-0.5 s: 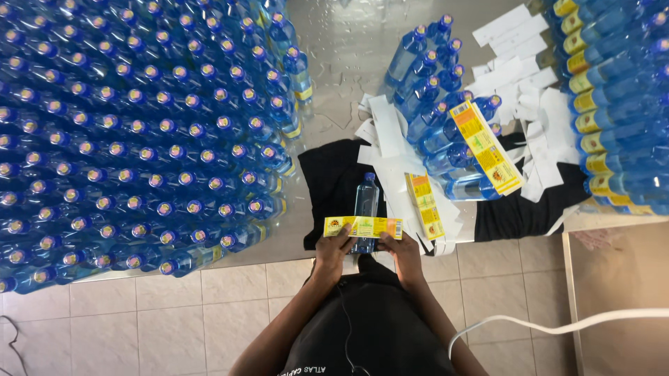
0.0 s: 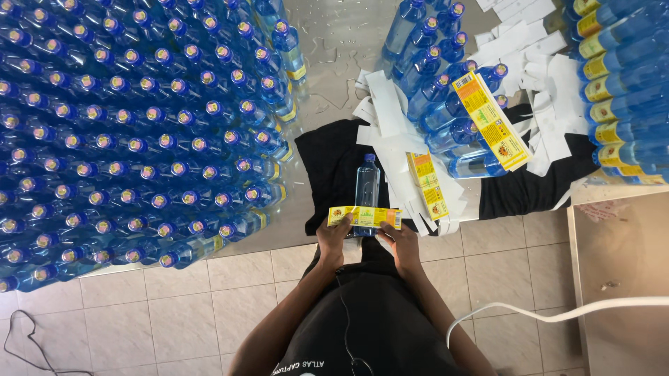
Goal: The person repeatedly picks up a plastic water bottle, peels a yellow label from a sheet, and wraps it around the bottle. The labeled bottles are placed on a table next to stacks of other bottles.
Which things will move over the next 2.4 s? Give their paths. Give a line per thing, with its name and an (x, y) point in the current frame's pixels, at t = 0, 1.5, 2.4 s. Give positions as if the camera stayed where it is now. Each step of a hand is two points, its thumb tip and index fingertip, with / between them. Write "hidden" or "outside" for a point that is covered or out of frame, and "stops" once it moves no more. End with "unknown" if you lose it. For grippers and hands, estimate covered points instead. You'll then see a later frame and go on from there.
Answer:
clear blue plastic water bottle: (367, 194) (366, 194) (362, 164)
yellow bottle label: (365, 216) (364, 213) (353, 181)
left hand: (356, 214)/(346, 217) (359, 211)/(350, 213) (355, 205)/(340, 183)
right hand: (381, 223)/(383, 221) (371, 218)/(380, 206) (346, 197)/(358, 168)

